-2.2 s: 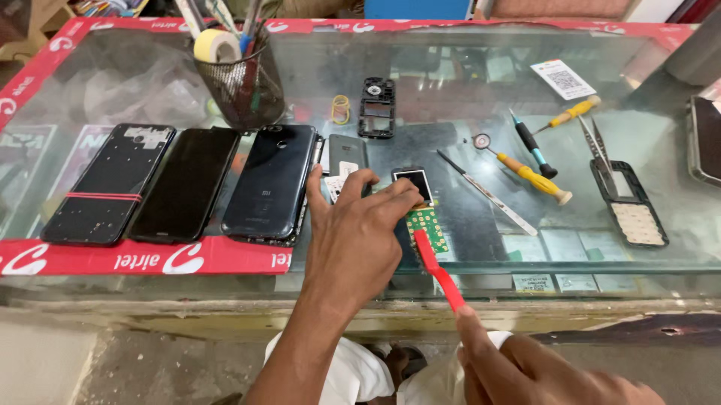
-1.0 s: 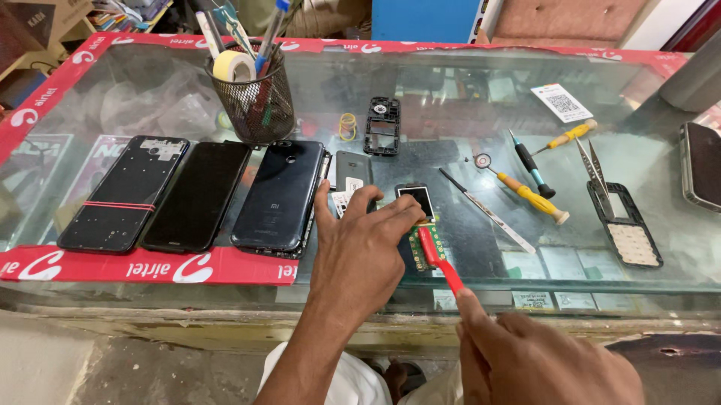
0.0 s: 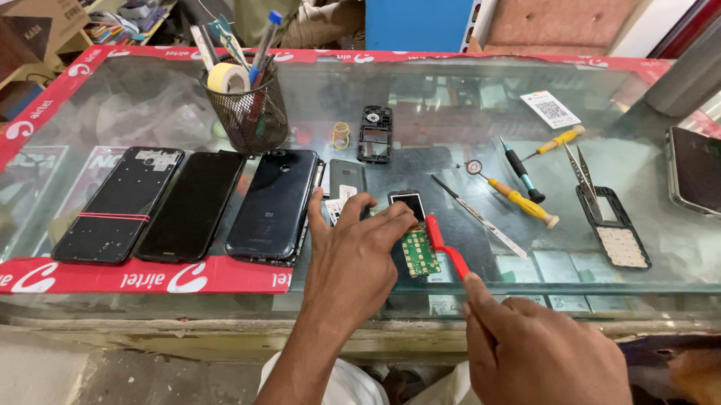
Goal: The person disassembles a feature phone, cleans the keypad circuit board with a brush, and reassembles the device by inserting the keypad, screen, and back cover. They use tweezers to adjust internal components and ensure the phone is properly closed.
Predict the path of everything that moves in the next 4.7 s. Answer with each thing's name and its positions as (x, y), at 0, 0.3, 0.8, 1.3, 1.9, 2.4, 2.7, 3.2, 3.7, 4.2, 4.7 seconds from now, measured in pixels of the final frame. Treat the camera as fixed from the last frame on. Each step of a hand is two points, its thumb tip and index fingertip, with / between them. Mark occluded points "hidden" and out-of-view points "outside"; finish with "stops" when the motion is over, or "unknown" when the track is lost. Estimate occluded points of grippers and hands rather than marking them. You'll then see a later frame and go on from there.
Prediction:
red cleaning brush: (453, 254) (456, 265) (443, 302) (470, 313) (471, 257) (455, 218) (459, 225) (464, 227) (467, 223) (482, 231) (482, 231)
green circuit board with screen: (413, 232) (417, 236) (414, 242) (419, 239) (423, 240) (426, 242) (428, 246) (430, 244) (439, 245) stops
white keypad dome sheet: (336, 209) (336, 209) (336, 209) (336, 209) (336, 209) (336, 209) (336, 209) (336, 209) (336, 209) (336, 209) (369, 237)
left hand: (379, 239)/(412, 221) (386, 244)/(415, 226) (378, 247)/(412, 230) (386, 243)/(418, 224) (391, 247)/(424, 221) (396, 252)/(426, 223) (392, 261)/(424, 227) (391, 259)/(418, 221) (392, 249)/(404, 209) (349, 274)/(340, 252) (361, 248)/(360, 235)
right hand: (488, 334)/(484, 300) (490, 348)/(488, 312) (477, 367)/(467, 319) (503, 370)/(499, 343) (491, 294)/(495, 271) (470, 242)/(476, 222) (468, 256)/(480, 233) (471, 258)/(475, 237) (481, 253)/(481, 233) (515, 248)/(504, 233) (521, 254)/(512, 240)

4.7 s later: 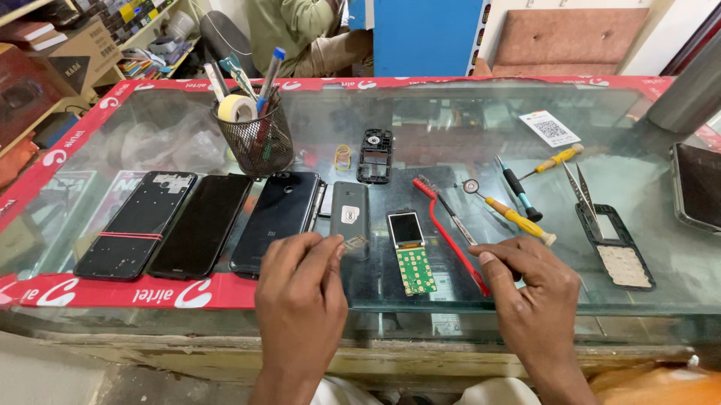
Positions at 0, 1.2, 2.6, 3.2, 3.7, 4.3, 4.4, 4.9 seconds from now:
white keypad dome sheet: (351, 244) (434, 318) (451, 337) (453, 338) (454, 349) (464, 332) (463, 318) (411, 269)
left hand: (338, 250)/(337, 239) (413, 310)/(426, 307) (443, 332)/(438, 331) (428, 335)/(426, 317) (432, 327)/(422, 303) (394, 319)/(390, 297) (388, 323)/(383, 307) (395, 290)/(397, 273)
right hand: (488, 258)/(481, 246) (463, 317)/(448, 303) (469, 328)/(452, 333) (475, 334)/(457, 331) (468, 342)/(453, 346) (487, 346)/(492, 319) (487, 328)/(493, 310) (433, 304)/(431, 280)

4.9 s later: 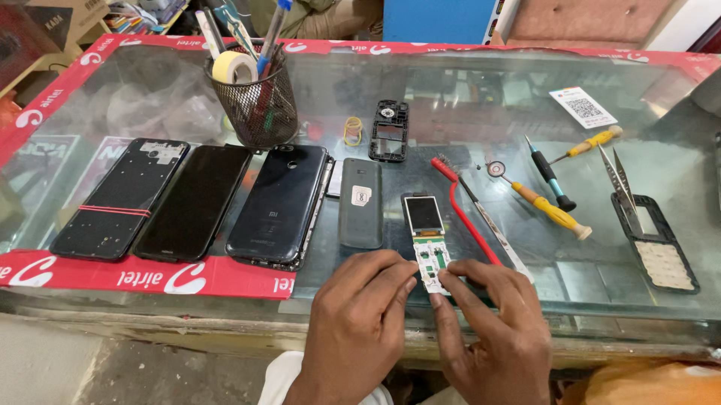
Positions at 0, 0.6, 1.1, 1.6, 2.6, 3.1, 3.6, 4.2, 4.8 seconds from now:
white keypad dome sheet: (434, 267) (432, 265) (431, 258) (420, 246) (439, 256) (427, 257) stops
left hand: (406, 284)/(411, 266) (420, 289)/(421, 264) (427, 290)/(416, 259) (414, 262)/(410, 253) (413, 266)/(414, 245) (410, 273)/(411, 243) (414, 275)/(413, 252) (413, 271)/(414, 249) (415, 268)/(415, 241)
right hand: (445, 298)/(446, 275) (445, 300)/(448, 276) (446, 299)/(447, 266) (452, 290)/(470, 265) (434, 283)/(438, 259) (433, 308)/(432, 273) (432, 309)/(434, 275) (433, 307)/(437, 273) (437, 309)/(453, 269)

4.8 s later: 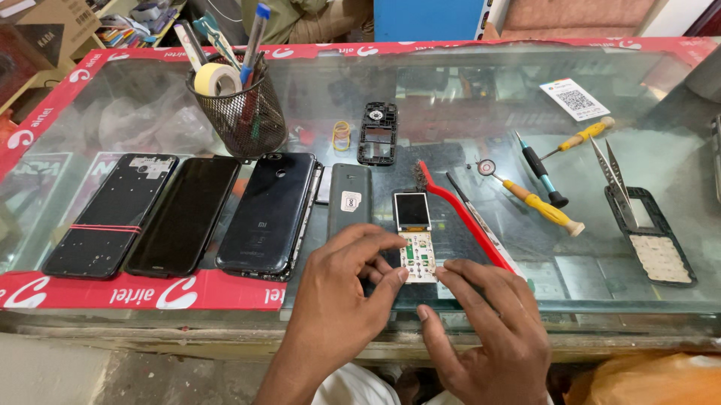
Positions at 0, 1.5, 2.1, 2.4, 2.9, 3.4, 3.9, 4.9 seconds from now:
black front phone housing with keypad: (650, 235) (650, 235) (650, 235) (650, 235) (650, 235) (650, 235) (650, 235) (652, 256)
left hand: (404, 272)/(404, 245) (413, 269)/(410, 246) (413, 268)/(414, 249) (412, 269)/(411, 249) (409, 268)/(408, 251) (401, 263)/(397, 237) (386, 262)/(380, 246) (337, 269)/(342, 248)
right hand: (428, 313)/(442, 273) (423, 315)/(444, 273) (412, 320)/(432, 271) (410, 320)/(429, 270) (409, 319)/(428, 268) (408, 321)/(442, 255) (457, 359)/(496, 312) (669, 307)/(675, 288)

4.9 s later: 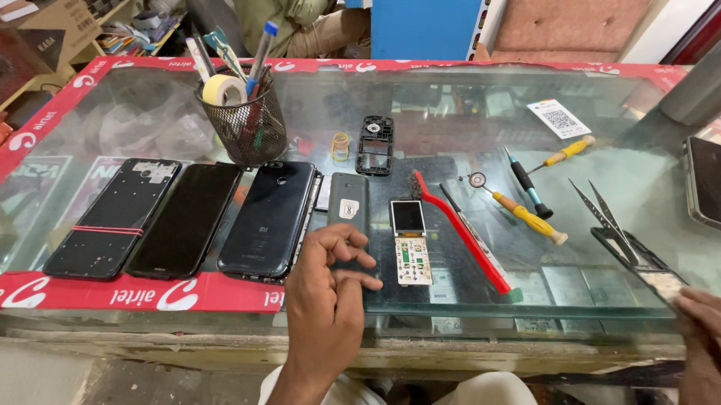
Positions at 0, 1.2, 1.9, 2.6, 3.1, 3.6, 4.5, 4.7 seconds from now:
green circuit board with screen: (410, 240) (410, 240) (418, 243) (422, 264) (420, 283) stops
white keypad dome sheet: (413, 261) (413, 261) (423, 274) (432, 288) (424, 316) stops
black inner phone chassis: (375, 146) (375, 146) (375, 146) (375, 146) (375, 146) (375, 146) (377, 134) (381, 129)
grey phone back cover with sticker: (348, 213) (348, 213) (348, 213) (348, 213) (348, 213) (348, 213) (357, 231) (358, 229)
left hand: (347, 272)/(353, 251) (364, 273)/(365, 250) (362, 279)/(363, 249) (403, 239)/(380, 216) (405, 250)/(391, 227) (407, 250)/(389, 224) (382, 125)/(370, 128) (362, 109)/(361, 117)
right hand: (661, 315)/(666, 296) (452, 299)/(471, 279) (397, 240)/(431, 217) (408, 272)/(440, 245) (430, 270)/(436, 250) (438, 272)/(449, 245) (436, 267)/(453, 244) (438, 268)/(455, 245)

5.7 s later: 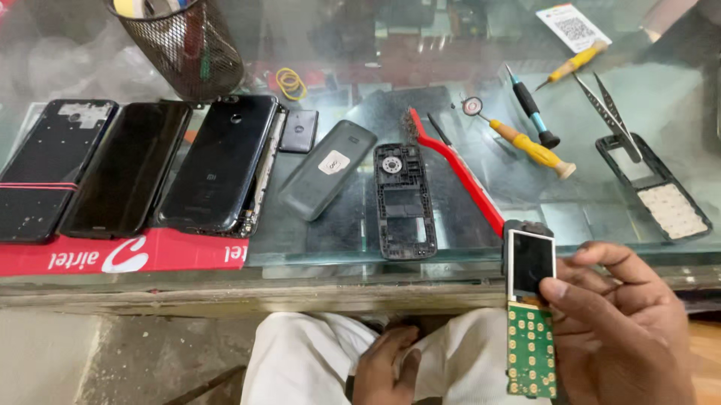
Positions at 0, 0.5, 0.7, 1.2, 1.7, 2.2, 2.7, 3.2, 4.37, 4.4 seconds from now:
green circuit board with screen: (530, 308) (535, 321) (557, 285) (548, 185) (547, 188) (550, 185) (546, 186) stops
small round speaker: (472, 106) (472, 106) (472, 106) (473, 107) (432, 93) (392, 166) (405, 140) (399, 155) stops
left hand: (418, 358)/(416, 339) (437, 362)/(438, 347) (427, 298)/(434, 282) (463, 107)/(482, 94) (426, 103)/(428, 84) (382, 158)/(402, 151) (397, 129)/(419, 126) (379, 149)/(402, 139) (390, 152)/(400, 150) (390, 151)/(401, 149)
right hand: (560, 289)/(579, 261) (570, 301)/(587, 274) (591, 267)/(617, 246) (575, 164)/(597, 144) (570, 168)/(589, 147) (572, 163)/(587, 146) (566, 163)/(582, 146) (563, 165)/(583, 141) stops

